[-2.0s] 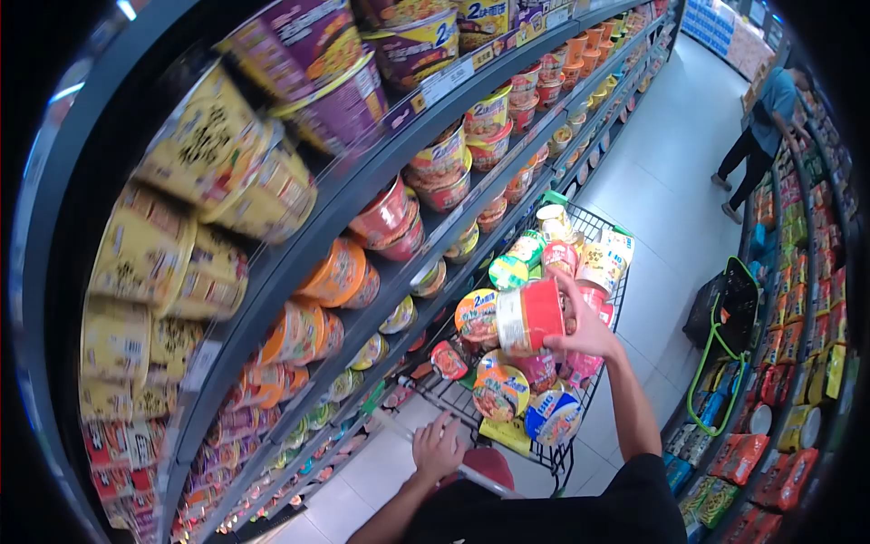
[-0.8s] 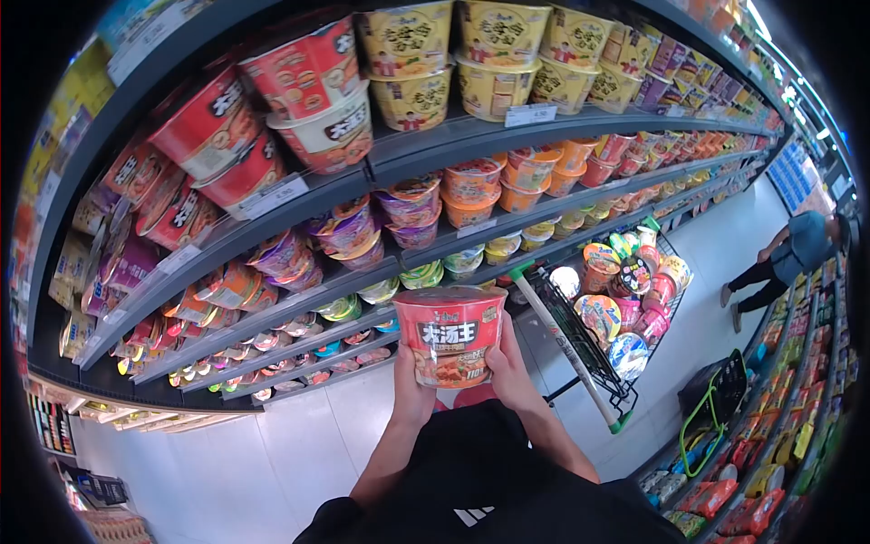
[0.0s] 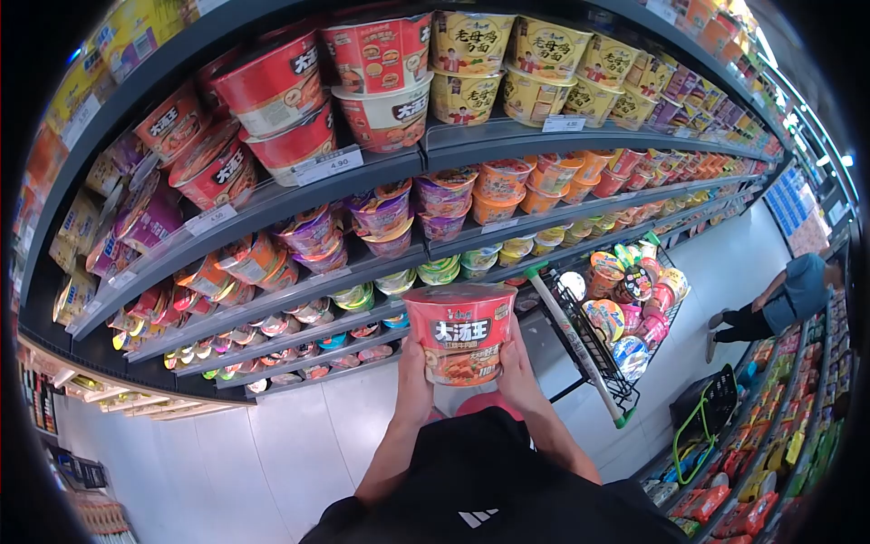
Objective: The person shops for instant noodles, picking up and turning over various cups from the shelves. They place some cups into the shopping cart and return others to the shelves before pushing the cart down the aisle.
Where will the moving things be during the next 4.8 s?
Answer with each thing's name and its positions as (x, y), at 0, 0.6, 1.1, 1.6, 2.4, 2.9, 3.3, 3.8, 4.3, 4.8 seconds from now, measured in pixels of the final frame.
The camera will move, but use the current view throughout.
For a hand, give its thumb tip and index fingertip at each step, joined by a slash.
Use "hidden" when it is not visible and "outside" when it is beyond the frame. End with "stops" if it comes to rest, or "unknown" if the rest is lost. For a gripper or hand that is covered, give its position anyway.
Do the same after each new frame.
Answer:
red instant noodle cup: (461, 333) (426, 329) (434, 343) (438, 337) (423, 349) (293, 282) (152, 161) (180, 128) (184, 134) (184, 134)
left hand: (407, 340)/(425, 316) (397, 348)/(397, 317) (372, 355)/(408, 326) (383, 349)/(395, 321) (392, 377)/(386, 333) (278, 332)/(214, 279) (164, 182)/(100, 192) (192, 134)/(131, 138) (193, 154)/(138, 161) (563, 312)/(566, 304)
right hand: (498, 341)/(498, 303) (471, 365)/(495, 305) (469, 367)/(481, 310) (467, 373)/(492, 309) (456, 380)/(470, 324) (451, 370)/(455, 319) (477, 354)/(476, 319) (491, 339)/(491, 315) (524, 328)/(523, 308) (605, 319)/(606, 309)

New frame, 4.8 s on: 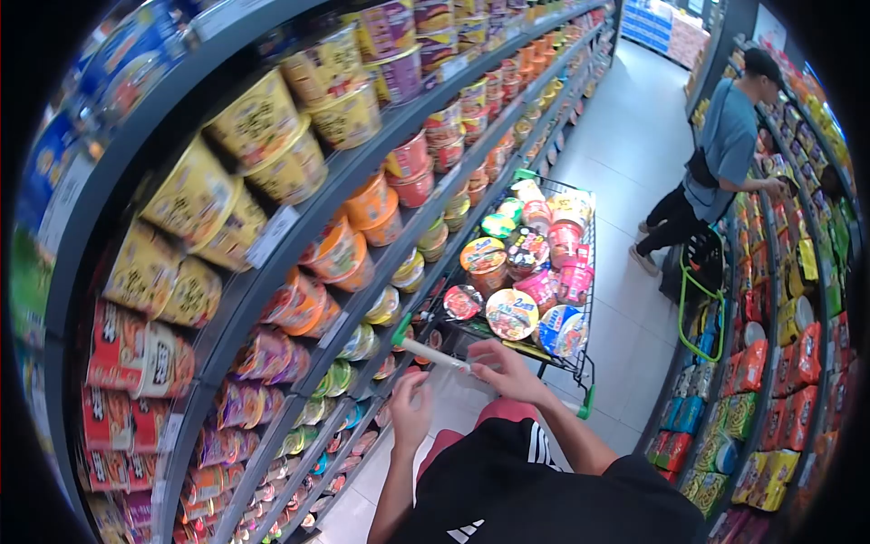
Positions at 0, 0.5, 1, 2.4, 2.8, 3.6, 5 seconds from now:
yellow BIG noodle cup: (568, 211) (568, 211) (573, 203) (402, 474) (413, 514) outside outside
shopping cart with green trim: (514, 286) (523, 276) (521, 274) (477, 354) stops
left hand: (428, 386)/(426, 376) (474, 348)/(470, 344) (477, 346)/(476, 341) (404, 507)/(332, 478) outside/(346, 524) outside outside
right hand: (474, 368)/(473, 350) (573, 230)/(582, 222) (567, 208)/(595, 214) (427, 489)/(405, 429) (436, 531)/(409, 482) outside outside

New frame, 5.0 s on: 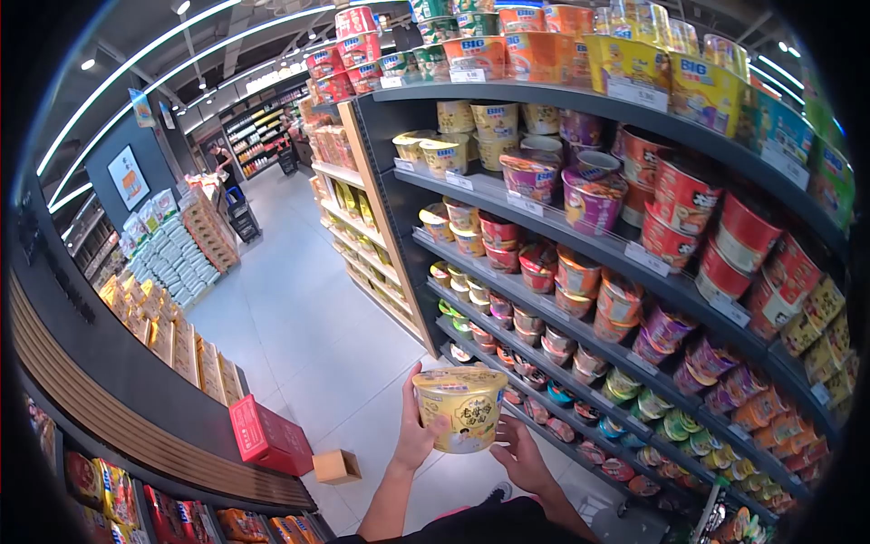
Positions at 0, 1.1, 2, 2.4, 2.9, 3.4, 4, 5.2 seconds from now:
yellow BIG noodle cup: (459, 408) (388, 131) (409, 123) stops
shopping cart with green trim: (734, 524) (734, 524) (734, 524) (734, 524) (734, 524) (734, 524) (734, 524) outside
left hand: (448, 415)/(417, 367) (394, 139)/(357, 124) (413, 122)/(382, 109) (407, 153)/(390, 141) (550, 433)/(565, 429) (590, 517)/(600, 516) (707, 528)/(715, 523) (712, 527)/(721, 520)
right hand: (488, 449)/(496, 418) (464, 336)/(474, 327) (456, 328)/(463, 323) (465, 345)/(480, 341) (522, 469)/(539, 472) outside outside unknown

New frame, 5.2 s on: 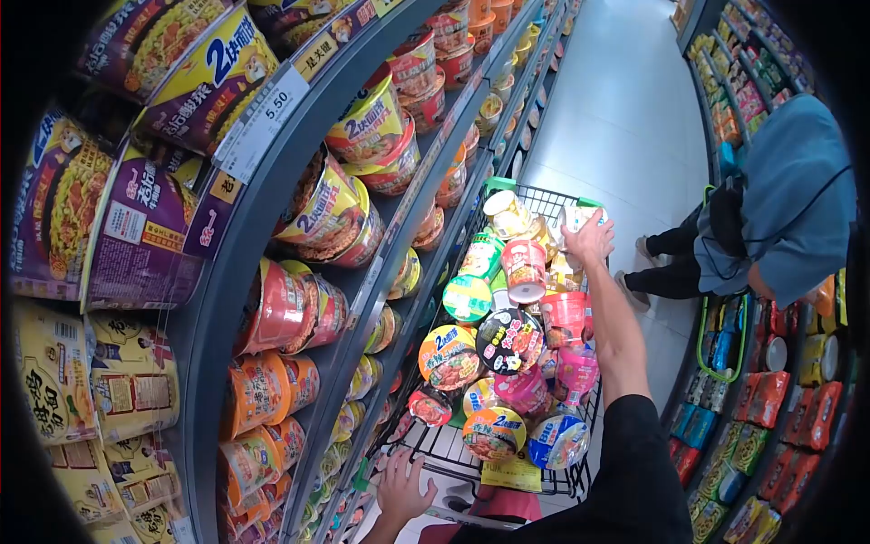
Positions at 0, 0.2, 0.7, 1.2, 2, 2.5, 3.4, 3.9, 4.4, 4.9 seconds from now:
yellow BIG noodle cup: (580, 226) (586, 229) (579, 414) outside outside outside outside outside hidden hidden
left hand: (429, 482)/(420, 460) (430, 482)/(421, 460) (437, 483)/(425, 461) outside outside outside outside unknown
right hand: (564, 230)/(601, 212) (573, 228)/(612, 207) (577, 411)/(625, 338) outside outside outside outside outside outside outside

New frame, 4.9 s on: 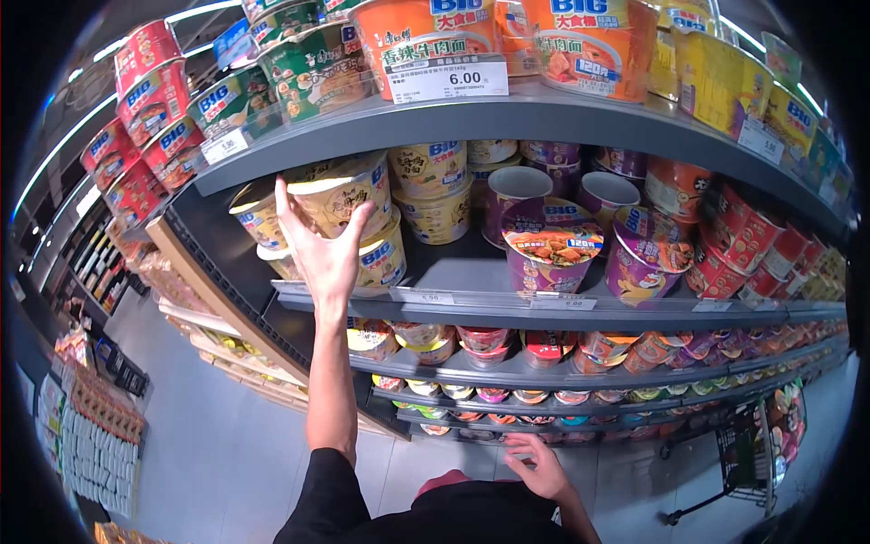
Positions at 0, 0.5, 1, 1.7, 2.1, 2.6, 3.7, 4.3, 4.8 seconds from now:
yellow BIG noodle cup: (340, 194) (341, 214) (341, 214) hidden hidden hidden hidden hidden hidden
shopping cart with green trim: (759, 442) (759, 442) (759, 442) (759, 442) (770, 440) (763, 436) (771, 436) (787, 435) (799, 430)
left hand: (369, 206)/(280, 181) (359, 218)/(279, 210) (656, 442)/(663, 428) (752, 466)/(756, 460) (774, 436)/(777, 427) (757, 442)/(769, 427) (772, 437)/(775, 434) (797, 433)/(789, 424) (812, 424)/(802, 411)
right hand: (507, 462)/(511, 437) (511, 468)/(521, 446) (631, 491)/(639, 472) (722, 522)/(726, 519) (773, 473)/(775, 473) (802, 425)/(806, 421) (785, 466)/(794, 464) (797, 458)/(799, 466) (810, 448)/(804, 468)

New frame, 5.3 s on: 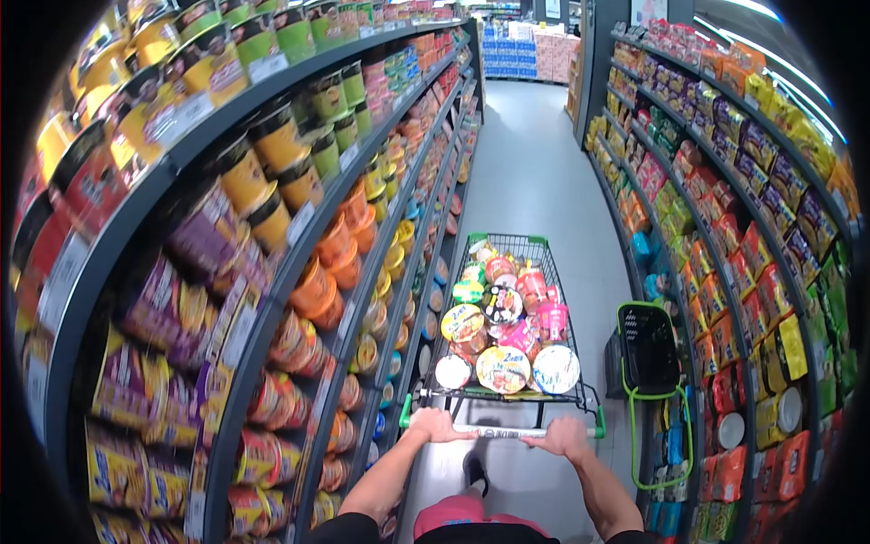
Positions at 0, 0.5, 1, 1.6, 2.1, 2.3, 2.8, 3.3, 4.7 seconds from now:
shopping cart with green trim: (504, 330) (520, 232) (524, 172) (523, 130) (523, 109) (524, 102) (523, 91) (519, 86) (519, 80)
left hand: (477, 438)/(439, 430) (496, 327)/(462, 336) (504, 241)/(474, 252) (515, 179)/(491, 190) (518, 146)/(499, 157) (519, 135)/(501, 146) (521, 120)/(505, 129) (520, 111)/(507, 121) (510, 82)/(507, 83)
right hand: (522, 443)/(557, 438) (535, 333)/(565, 337) (536, 250)/(560, 257) (540, 188)/(559, 196) (539, 152)/(555, 160) (538, 143)/(553, 150) (538, 124)/(551, 131) (537, 115)/(548, 121) (522, 98)/(527, 103)

